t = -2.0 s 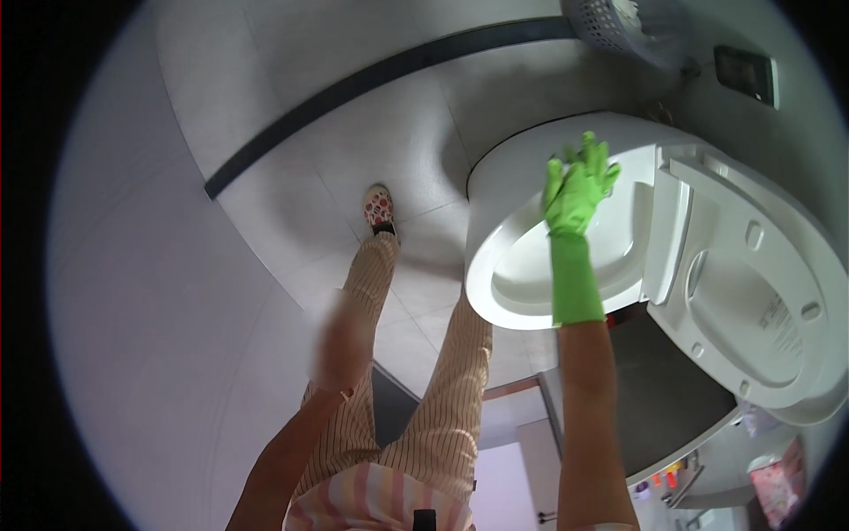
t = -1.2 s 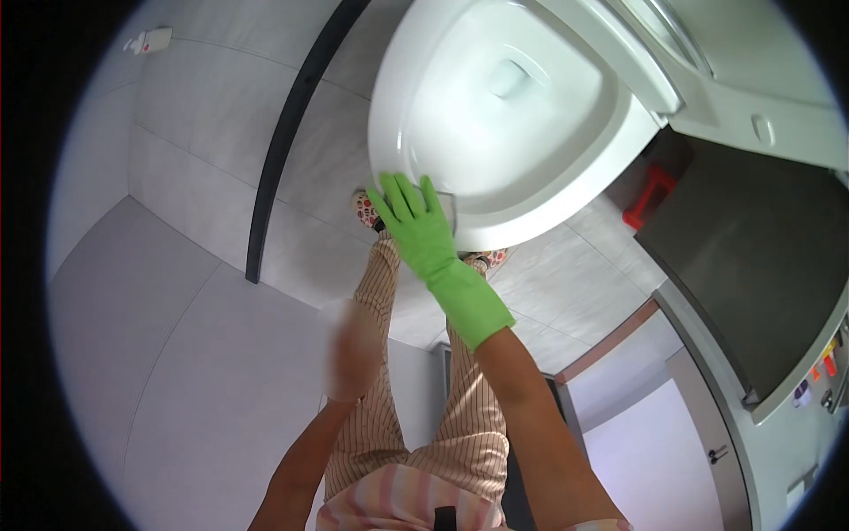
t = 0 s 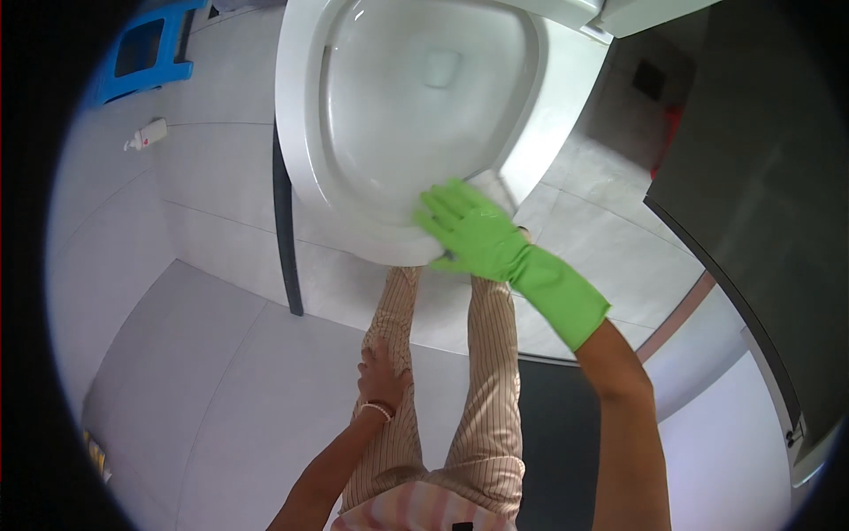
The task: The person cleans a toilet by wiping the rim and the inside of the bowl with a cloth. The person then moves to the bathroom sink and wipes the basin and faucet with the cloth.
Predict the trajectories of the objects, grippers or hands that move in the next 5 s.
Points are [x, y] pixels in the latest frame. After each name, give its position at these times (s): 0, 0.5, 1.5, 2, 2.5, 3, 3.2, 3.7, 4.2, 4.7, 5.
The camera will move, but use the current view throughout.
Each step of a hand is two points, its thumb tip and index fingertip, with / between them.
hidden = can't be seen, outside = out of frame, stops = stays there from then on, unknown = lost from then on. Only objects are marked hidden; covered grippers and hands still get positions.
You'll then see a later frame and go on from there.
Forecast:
gray cleaning cloth: [486, 194] [575, 72] [632, 82] [608, 67] [613, 74] [483, 214] [416, 250] [350, 171] [415, 228] [433, 180] [498, 79]
left hand: [404, 375]/[380, 339] [411, 377]/[386, 341] [409, 377]/[378, 339] [410, 379]/[377, 339] [411, 378]/[379, 338] [414, 377]/[382, 341] [414, 378]/[381, 341] [416, 381]/[383, 344] [397, 366]/[364, 331] [403, 365]/[372, 329] [424, 372]/[388, 342]
right hand: [441, 252]/[422, 208] [549, 65]/[595, 35] [654, 83]/[643, 74] [579, 52]/[618, 51] [617, 46]/[622, 48] [485, 209]/[493, 177] [410, 254]/[400, 220] [314, 197]/[299, 163] [411, 232]/[407, 211] [421, 197]/[426, 165] [492, 107]/[484, 91]

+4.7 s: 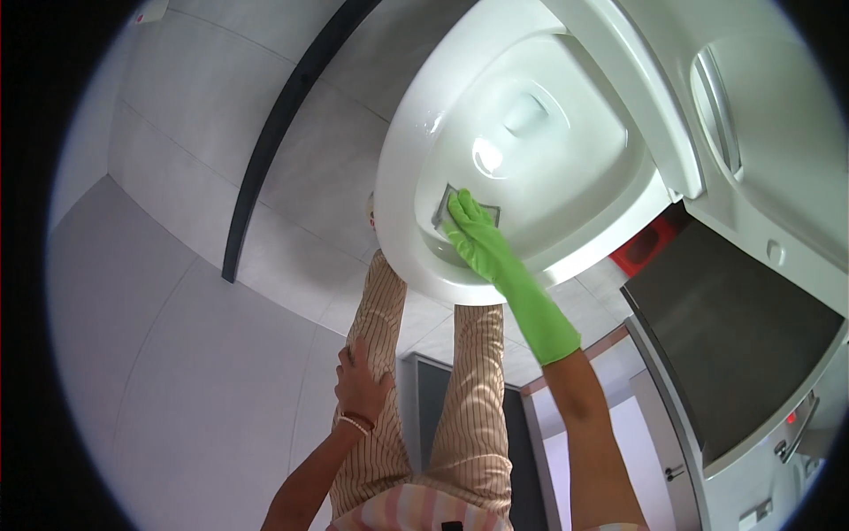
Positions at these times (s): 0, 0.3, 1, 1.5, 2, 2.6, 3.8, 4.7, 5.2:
gray cleaning cloth: [462, 212] [552, 146] [555, 123] [489, 196] [477, 194] [465, 108] [415, 223] [474, 196] [530, 117]
left hand: [386, 378]/[358, 339] [404, 387]/[371, 353] [414, 389]/[375, 358] [412, 391]/[372, 361] [419, 386]/[379, 355] [411, 392]/[373, 360] stops
right hand: [447, 225]/[457, 194] [534, 166]/[533, 148] [548, 149]/[538, 132] [491, 209]/[479, 188] [472, 220]/[459, 192] [469, 109]/[473, 102] [404, 226]/[396, 217] [472, 188]/[474, 179] [518, 135]/[519, 128]

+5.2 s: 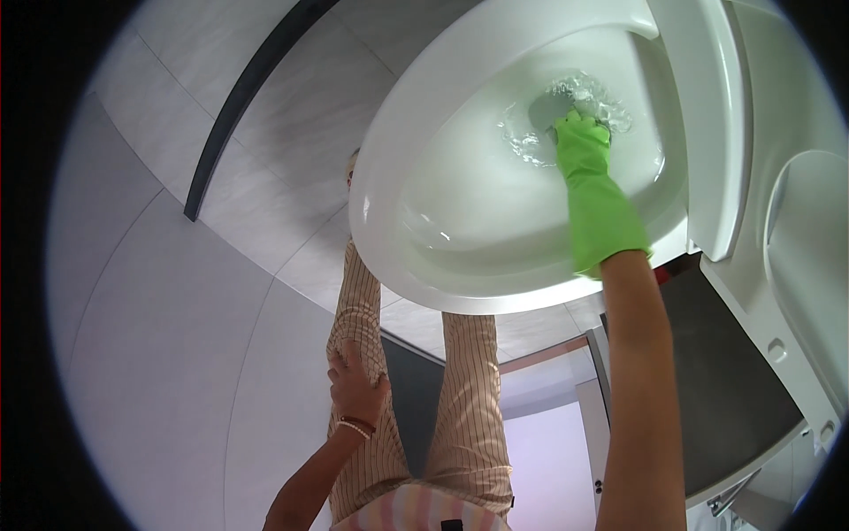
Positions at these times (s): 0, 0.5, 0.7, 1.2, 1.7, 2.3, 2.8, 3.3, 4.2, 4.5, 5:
gray cleaning cloth: [574, 121] [521, 192] [576, 156] [557, 175] [566, 180] [584, 144] [575, 187] [557, 181] [554, 157] [559, 158] [487, 180]
right hand: [556, 135]/[559, 127] [524, 180]/[527, 180] [582, 142]/[585, 145] [563, 159]/[567, 162] [565, 169]/[568, 170] [606, 144]/[608, 142] [595, 164]/[602, 160] [557, 202]/[566, 194] [554, 188]/[558, 186] [557, 164]/[571, 168] [518, 194]/[528, 187]

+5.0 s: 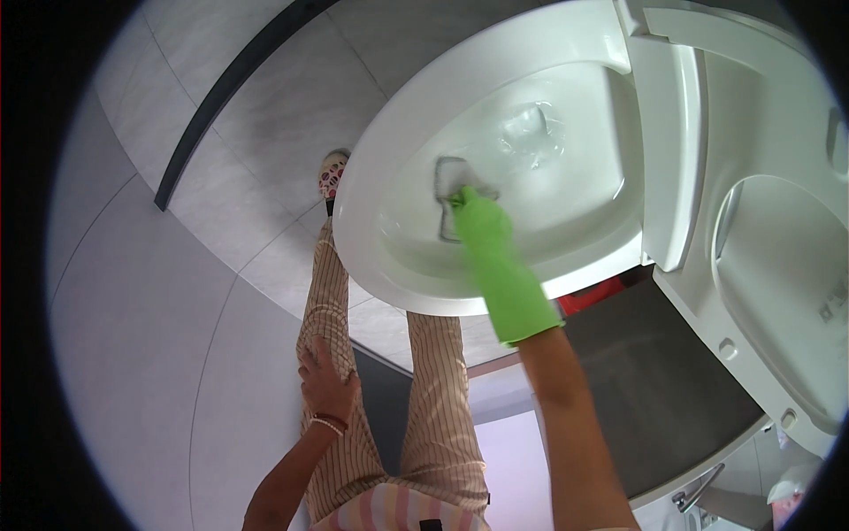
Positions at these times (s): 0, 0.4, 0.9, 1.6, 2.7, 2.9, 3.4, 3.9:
gray cleaning cloth: [458, 190] [557, 151] [589, 170] [576, 107] [613, 152] [634, 145] [618, 97] [614, 128]
right hand: [487, 204]/[496, 198] [542, 162]/[549, 157] [568, 191]/[575, 186] [564, 114]/[573, 111] [607, 140]/[641, 145] [593, 99]/[629, 106] [603, 122]/[614, 90] [598, 125]/[628, 115]

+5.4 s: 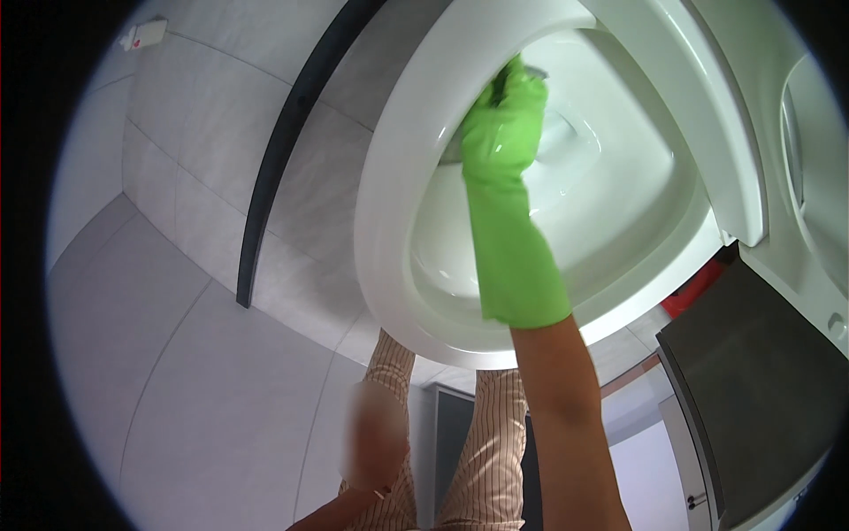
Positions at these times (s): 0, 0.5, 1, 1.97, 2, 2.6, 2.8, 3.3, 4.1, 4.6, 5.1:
gray cleaning cloth: [487, 102] [512, 86] [551, 66] [535, 68] [526, 76] [534, 57] [516, 66] [426, 298] [497, 167] [541, 126] [401, 203]
left hand: [402, 444]/[369, 405] [395, 439]/[365, 400] [392, 436]/[366, 397] [394, 435]/[363, 393] [393, 435]/[363, 393] [394, 437]/[362, 396] [395, 440]/[363, 399] [398, 443]/[367, 404] [408, 441]/[372, 401] [410, 435]/[391, 412] [400, 435]/[385, 412]
right hand: [484, 79]/[506, 56] [535, 47]/[557, 58] [569, 29]/[569, 50] [535, 41]/[538, 63] [525, 50]/[530, 72] [569, 29]/[564, 44] [502, 60]/[509, 71] [423, 289]/[429, 275] [510, 156]/[526, 152] [511, 158]/[519, 127] [388, 257]/[389, 235]

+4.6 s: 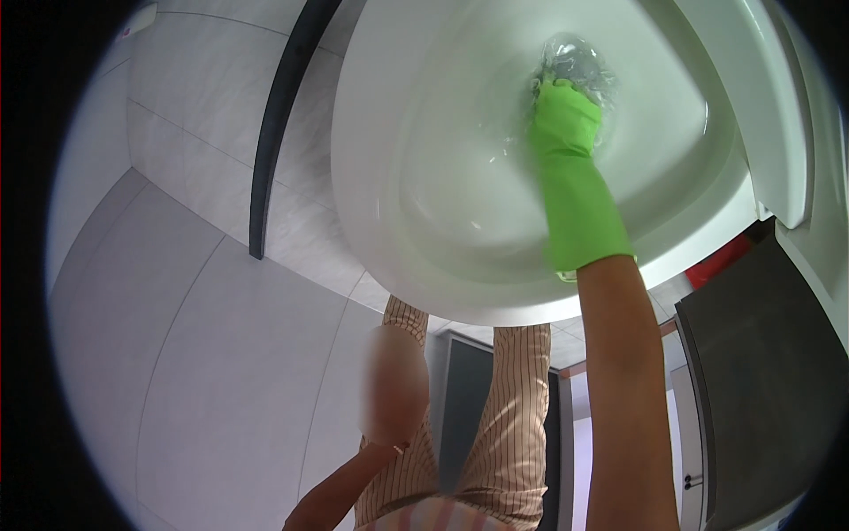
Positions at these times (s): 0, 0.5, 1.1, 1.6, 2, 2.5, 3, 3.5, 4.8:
gray cleaning cloth: [570, 73] [418, 144] [443, 253] [431, 237] [644, 212] [459, 259] [616, 231] hidden hidden
left hand: [423, 388]/[405, 364] [412, 387]/[398, 363] [422, 392]/[387, 356] [433, 394]/[398, 358] [442, 391]/[403, 357] [444, 389]/[406, 359] [432, 390]/[392, 356] stops
right hand: [538, 104]/[547, 73] [403, 202]/[404, 179] [448, 281]/[456, 266] [425, 253]/[437, 247] [592, 228]/[610, 219] [423, 228]/[437, 243] [590, 209]/[598, 202] [582, 205]/[586, 197] [575, 139]/[566, 111]

